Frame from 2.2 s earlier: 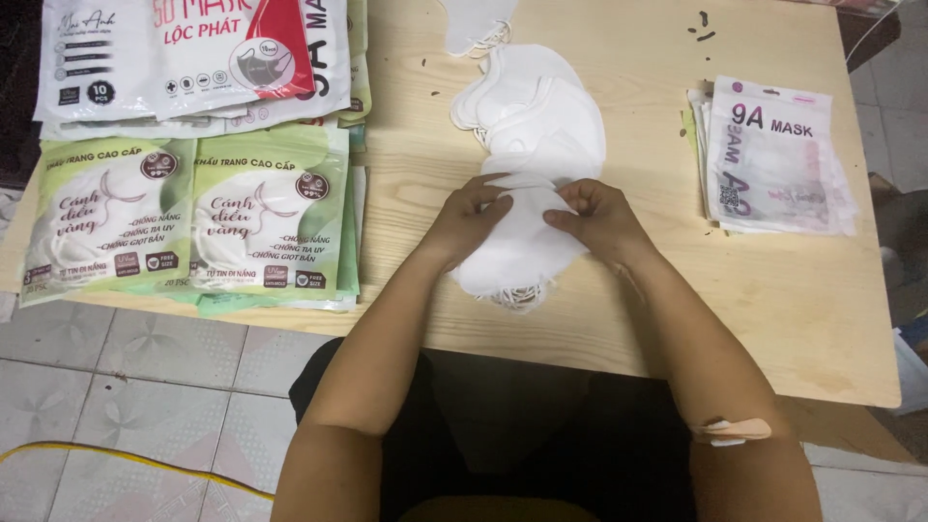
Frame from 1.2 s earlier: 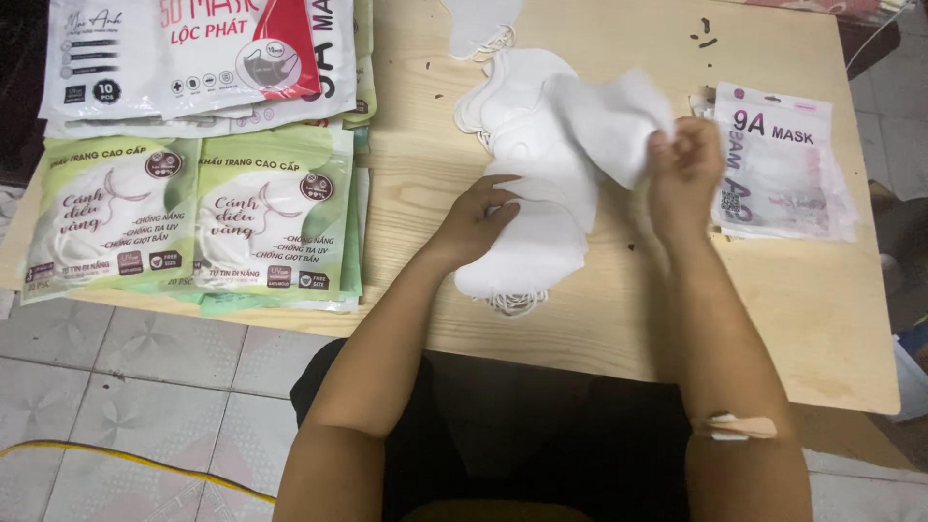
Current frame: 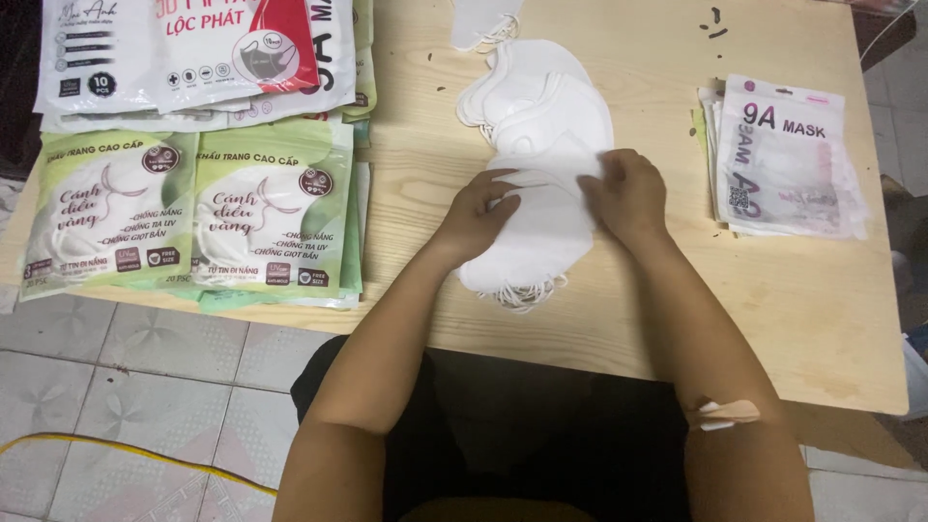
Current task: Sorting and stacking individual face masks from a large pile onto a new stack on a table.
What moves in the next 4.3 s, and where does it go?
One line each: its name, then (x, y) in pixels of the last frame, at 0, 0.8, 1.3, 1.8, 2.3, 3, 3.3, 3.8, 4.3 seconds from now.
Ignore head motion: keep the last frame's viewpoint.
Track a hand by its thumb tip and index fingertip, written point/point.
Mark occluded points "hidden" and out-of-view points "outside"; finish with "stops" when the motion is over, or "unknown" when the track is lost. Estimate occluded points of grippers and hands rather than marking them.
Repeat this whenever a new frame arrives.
stack of white face masks: (525, 241) (525, 242) (526, 241) (518, 248) (526, 244) (537, 244) (537, 247) (535, 227) (526, 220)
white face mask: hidden (552, 165) (552, 167) (595, 195) (538, 224) hidden hidden hidden hidden
white face mask: hidden hidden hidden hidden hidden (570, 163) (632, 153) (538, 212) (534, 201)
left hand: (516, 194)/(527, 190) (521, 200)/(528, 194) (518, 200)/(528, 191) (510, 203)/(525, 202) (521, 194)/(525, 202) (536, 207)/(544, 207) (534, 195)/(537, 192) (504, 178)/(520, 181) (496, 165)/(513, 162)
right hand: (586, 180)/(602, 159) (579, 190)/(586, 175) (587, 183)/(591, 171) (618, 175)/(630, 159) (558, 195)/(562, 184) (602, 166)/(614, 159) (664, 130)/(676, 126) (569, 191)/(577, 184) (588, 170)/(588, 168)

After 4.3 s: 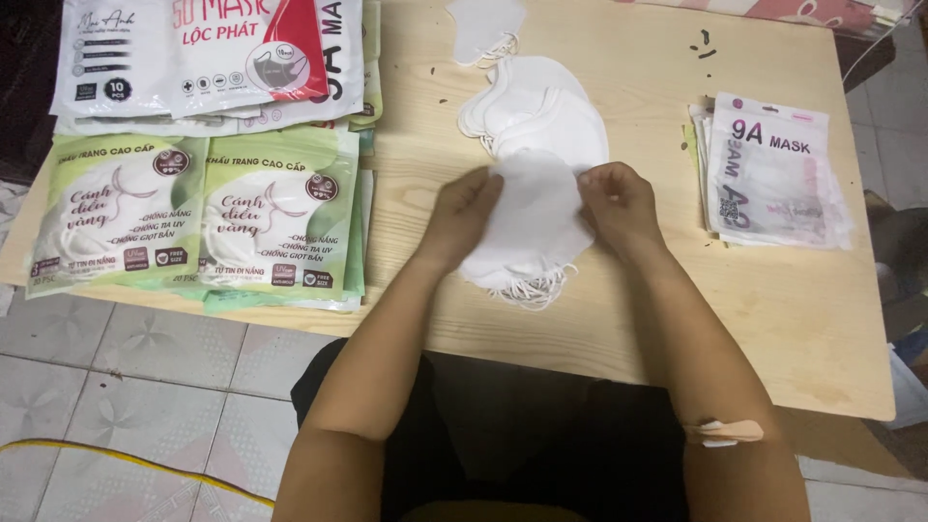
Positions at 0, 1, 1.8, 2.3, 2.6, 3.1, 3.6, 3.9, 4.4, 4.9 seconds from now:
stack of white face masks: (525, 229) (482, 185) (518, 227) (514, 229) (518, 240) (521, 233) (509, 224) stops
white face mask: hidden hidden (576, 169) (610, 189) (535, 228) hidden hidden hidden hidden hidden
white face mask: hidden hidden hidden hidden hidden hidden (571, 172) (571, 173) (572, 169) (603, 159)
left hand: (497, 176)/(513, 173) (436, 158)/(449, 150) (491, 194)/(503, 185) (490, 194)/(503, 187) (501, 199)/(515, 193) (495, 200)/(509, 195) (484, 192)/(496, 183) (483, 191)/(494, 183) (481, 189)/(492, 183) (472, 189)/(484, 182)
right hand: (585, 181)/(585, 180) (587, 184)/(625, 142) (581, 196)/(612, 155) (652, 146)/(659, 141) (564, 193)/(567, 181) (578, 178)/(575, 175) (582, 196)/(610, 172) (583, 197)/(599, 182) (585, 200)/(611, 163) (630, 158)/(638, 143)

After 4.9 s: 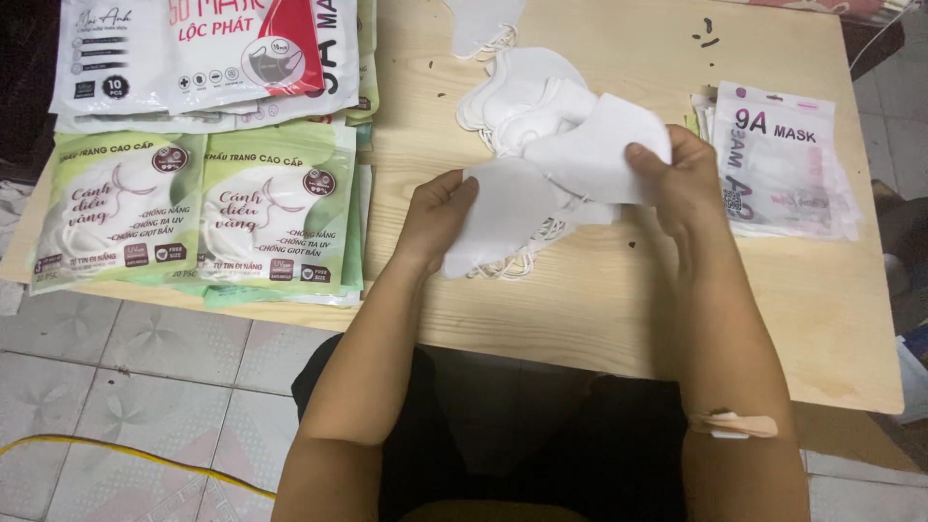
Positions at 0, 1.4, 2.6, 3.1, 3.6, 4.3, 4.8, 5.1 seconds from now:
stack of white face masks: (503, 218) (516, 229) (506, 242) stops
white face mask: (603, 151) (519, 226) hidden hidden hidden hidden hidden hidden
white face mask: hidden (571, 165) (561, 201) (526, 227) (517, 229) hidden hidden hidden
left hand: (471, 183)/(483, 176) (496, 197)/(506, 192) (492, 194)/(503, 190) (497, 194)/(508, 190) (495, 194)/(505, 189) (504, 203)/(512, 199) stops
right hand: (631, 149)/(639, 134) (589, 188)/(614, 167) (593, 180)/(600, 158) (548, 207)/(549, 190) (537, 221)/(539, 202) (587, 191)/(622, 158) (589, 192)/(611, 171) (593, 179)/(604, 169)

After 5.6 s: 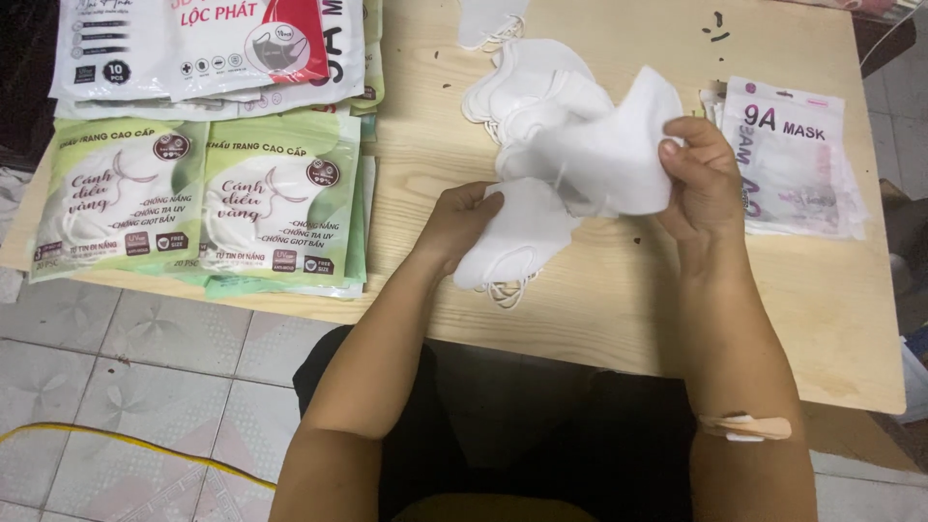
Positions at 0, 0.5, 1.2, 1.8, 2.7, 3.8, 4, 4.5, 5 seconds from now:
stack of white face masks: (515, 235) (516, 241) (516, 237) (522, 240) (509, 255) (526, 244) (524, 242) (511, 252) (519, 238)
white face mask: (612, 151) (533, 229) (522, 231) hidden hidden hidden hidden hidden hidden
white face mask: hidden hidden hidden (571, 158) (566, 192) (529, 239) hidden hidden hidden
white face mask: hidden hidden hidden hidden hidden (569, 160) (573, 161) (551, 206) (525, 226)
left hand: (502, 195)/(510, 191) (501, 192)/(510, 189) (504, 193)/(513, 190) (500, 212)/(506, 172) (497, 184)/(513, 190) (510, 196)/(517, 205) (505, 195)/(512, 206) (488, 190)/(499, 197) (500, 193)/(509, 197)
right hand: (663, 148)/(673, 134) (561, 210)/(558, 195) (612, 167)/(609, 158) (599, 189)/(631, 151) (612, 168)/(614, 157) (598, 190)/(630, 153) (616, 165)/(624, 158) (590, 180)/(591, 178) (559, 203)/(561, 201)

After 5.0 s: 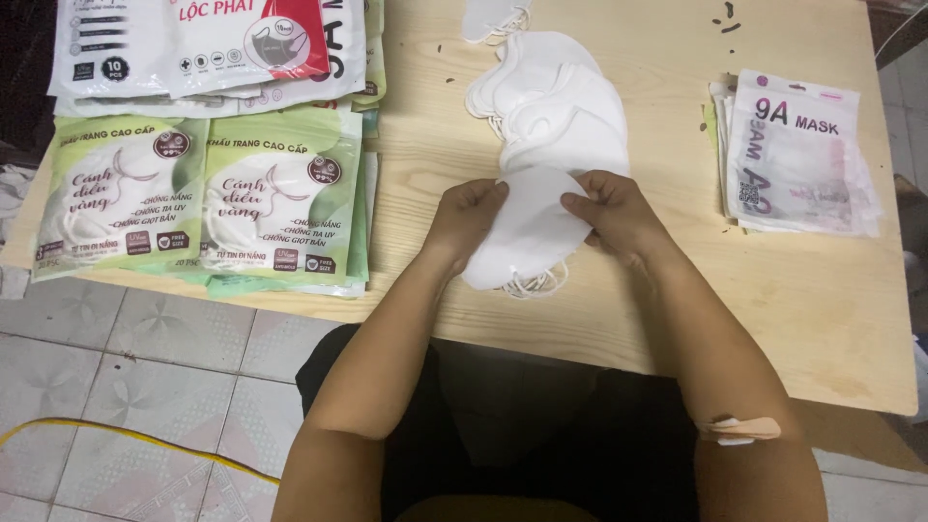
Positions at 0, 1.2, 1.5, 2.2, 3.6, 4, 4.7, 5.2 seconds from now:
white face mask: hidden (572, 155) (569, 157) (543, 223) (534, 230) hidden hidden hidden
white face mask: hidden hidden hidden hidden (569, 154) (595, 158) (535, 225) (532, 230)
right hand: (562, 200)/(564, 198) (601, 175)/(629, 149) (619, 157)/(626, 153) (585, 182)/(585, 176) (598, 181)/(621, 158) (631, 162)/(643, 143) (545, 203)/(550, 194) (576, 174)/(578, 170)

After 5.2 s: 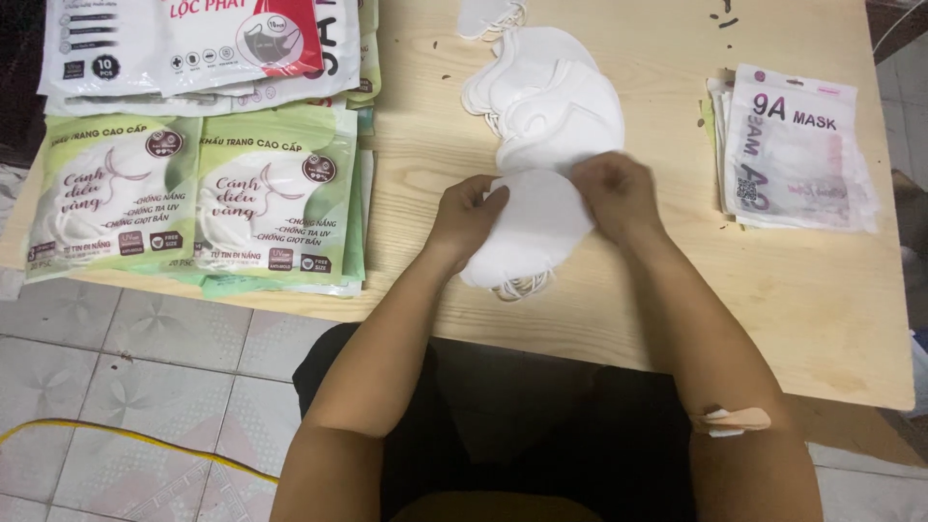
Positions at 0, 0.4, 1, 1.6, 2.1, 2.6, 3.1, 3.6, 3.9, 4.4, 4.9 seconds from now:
white face mask: hidden (566, 147) (565, 150) (610, 125) (531, 225) (530, 229) hidden hidden hidden hidden hidden
white face mask: hidden hidden hidden hidden hidden (569, 147) (567, 149) (618, 117) (600, 153) (543, 214) (545, 205)
left hand: (502, 190)/(510, 189) (501, 196)/(520, 182) (513, 208)/(530, 198) (505, 206)/(521, 195) (515, 181)/(519, 189) (513, 187)/(516, 194) (513, 190)/(515, 196) (511, 192)/(518, 201) (505, 186)/(516, 202) (502, 187)/(510, 191) (503, 186)/(511, 189)
right hand: (572, 170)/(575, 166) (594, 176)/(630, 144) (596, 178)/(623, 151) (668, 118)/(668, 113) (554, 193)/(554, 189) (599, 174)/(623, 155) (605, 166)/(620, 159) (677, 115)/(695, 100) (658, 139)/(671, 118) (586, 189)/(585, 180) (598, 177)/(596, 168)

